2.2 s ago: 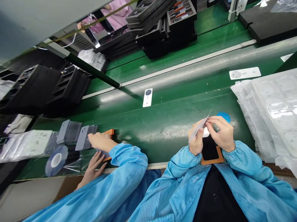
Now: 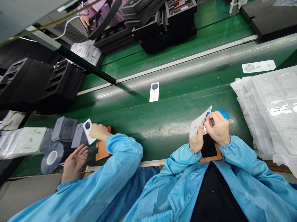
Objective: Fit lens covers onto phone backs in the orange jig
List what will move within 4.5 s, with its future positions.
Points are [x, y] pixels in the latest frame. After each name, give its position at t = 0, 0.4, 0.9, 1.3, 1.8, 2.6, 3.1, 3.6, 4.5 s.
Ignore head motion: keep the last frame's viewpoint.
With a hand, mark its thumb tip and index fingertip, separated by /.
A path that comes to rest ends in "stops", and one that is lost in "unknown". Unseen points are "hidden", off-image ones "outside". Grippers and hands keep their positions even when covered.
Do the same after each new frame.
white phone back: [200, 121] [179, 117] [198, 121] [200, 121] [178, 117] [206, 139] [206, 139] [206, 138] [225, 124]
round blue protective film: [208, 113] [191, 115] [205, 113] [207, 112] [223, 113] [221, 115] stops
left hand: [201, 125]/[203, 118] [176, 117]/[178, 112] [199, 126]/[201, 120] [201, 127]/[203, 120] [176, 118]/[177, 112] [200, 140]/[205, 133] [200, 139]/[205, 133] [200, 145]/[205, 136] [215, 134]/[215, 133]
right hand: [209, 119]/[207, 122] [228, 116]/[229, 119] [204, 119]/[202, 119] [207, 119]/[204, 121] [230, 115]/[231, 117] [214, 136]/[205, 132] [211, 136]/[200, 128] [215, 140]/[203, 129] [231, 122]/[216, 115]

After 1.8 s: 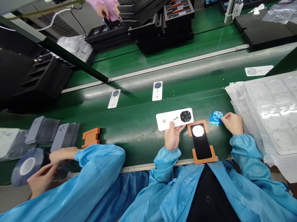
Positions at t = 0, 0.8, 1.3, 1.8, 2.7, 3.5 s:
white phone back: [174, 119] [204, 141] [205, 144] [205, 144] [226, 121] [223, 67]
round lens cover: [198, 131] hidden hidden hidden hidden [209, 75]
left hand: [172, 120]/[173, 114] [196, 142]/[201, 135] [196, 141]/[200, 135] [195, 147]/[200, 139] [211, 136]/[210, 135] [185, 100]/[183, 97]
right hand: [224, 118]/[225, 120] [210, 138]/[200, 134] [207, 139]/[196, 130] [211, 142]/[199, 131] [226, 124]/[211, 117] [206, 83]/[210, 83]

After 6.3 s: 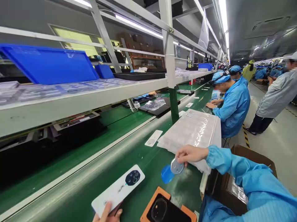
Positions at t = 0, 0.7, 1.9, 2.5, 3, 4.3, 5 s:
white phone back: [118, 191] outside outside [154, 217] [157, 208] [165, 218] [160, 221]
round lens cover: [177, 165] [160, 209] hidden hidden [160, 209] hidden hidden
round blue protective film: [133, 178] [120, 194] [162, 200] hidden hidden [166, 173] [166, 173]
left hand: [111, 199]/[110, 192] [97, 210]/[104, 197] [158, 195]/[156, 197] [161, 214]/[163, 199] [168, 213]/[165, 196] outside/[167, 206] outside/[163, 209]
right hand: [176, 161]/[176, 160] [168, 209]/[162, 216] [169, 191]/[165, 183] [167, 197]/[164, 200] [168, 196]/[163, 199] [179, 199]/[169, 208] [176, 199]/[166, 205]

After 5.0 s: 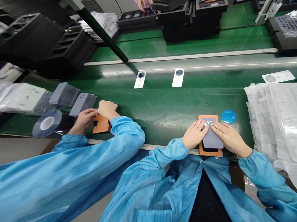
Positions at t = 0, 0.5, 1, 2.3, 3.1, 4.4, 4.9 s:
white phone back: [212, 134] [210, 134] [210, 134] [236, 137] [220, 124] [241, 76] [241, 76]
white phone back: [178, 78] [178, 78] [178, 78] [178, 78] [178, 78] hidden [194, 78]
round lens cover: hidden hidden hidden hidden [207, 129] [233, 76] [233, 76]
round blue protective film: [179, 73] [179, 73] [179, 73] [179, 73] [179, 73] hidden [203, 72]
left hand: [204, 133]/[207, 127] [206, 132]/[207, 128] [203, 139]/[208, 130] [234, 143]/[234, 142] [209, 133]/[202, 132] unknown
right hand: [218, 134]/[210, 128] [216, 134]/[208, 123] [219, 140]/[211, 127] [238, 134]/[233, 135] [210, 130]/[213, 124] outside outside

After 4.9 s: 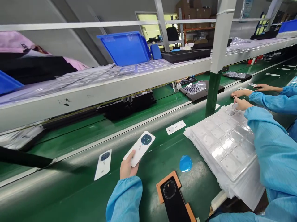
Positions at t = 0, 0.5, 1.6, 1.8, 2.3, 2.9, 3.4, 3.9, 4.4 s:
white phone back: [139, 148] [139, 165] [123, 185] [125, 187] [132, 184] [134, 185] [135, 185] [135, 186] [140, 183]
round lens cover: [235, 106] [180, 201] [172, 187] stops
round blue protective film: [146, 139] [146, 157] [143, 178] [145, 180] hidden hidden hidden hidden [158, 163]
left hand: [136, 152]/[135, 151] [135, 171]/[133, 166] [140, 175]/[142, 172] [143, 174]/[147, 174] [143, 177]/[153, 166] [144, 178]/[152, 164] [144, 179]/[152, 165] [143, 179]/[153, 165] [148, 177]/[156, 165]
right hand: [231, 95]/[233, 96] [189, 202]/[177, 204] [176, 196]/[165, 198] [167, 188]/[160, 186] [151, 171]/[153, 171] [152, 171]/[153, 171] [152, 171]/[153, 171] [152, 171]/[153, 171] [158, 167]/[158, 169]

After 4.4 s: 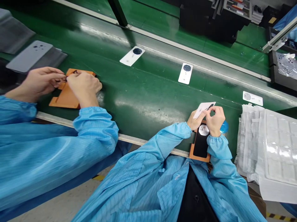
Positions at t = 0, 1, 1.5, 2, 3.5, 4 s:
white phone back: [204, 110] [207, 110] [206, 123] [207, 139] [203, 141] [227, 138]
round lens cover: [204, 130] [204, 130] [204, 130] hidden hidden [211, 134]
round blue protective film: [211, 107] [215, 113] [224, 128] stops
left hand: [206, 111]/[209, 107] [204, 109]/[204, 108] [203, 127]/[205, 123] [201, 140]/[206, 137] [194, 147]/[201, 138] [210, 140]/[207, 124]
right hand: [210, 110]/[210, 112] [216, 115]/[215, 116] [229, 133]/[229, 134] [217, 145]/[208, 141] [211, 146]/[206, 134] [226, 144]/[225, 137]

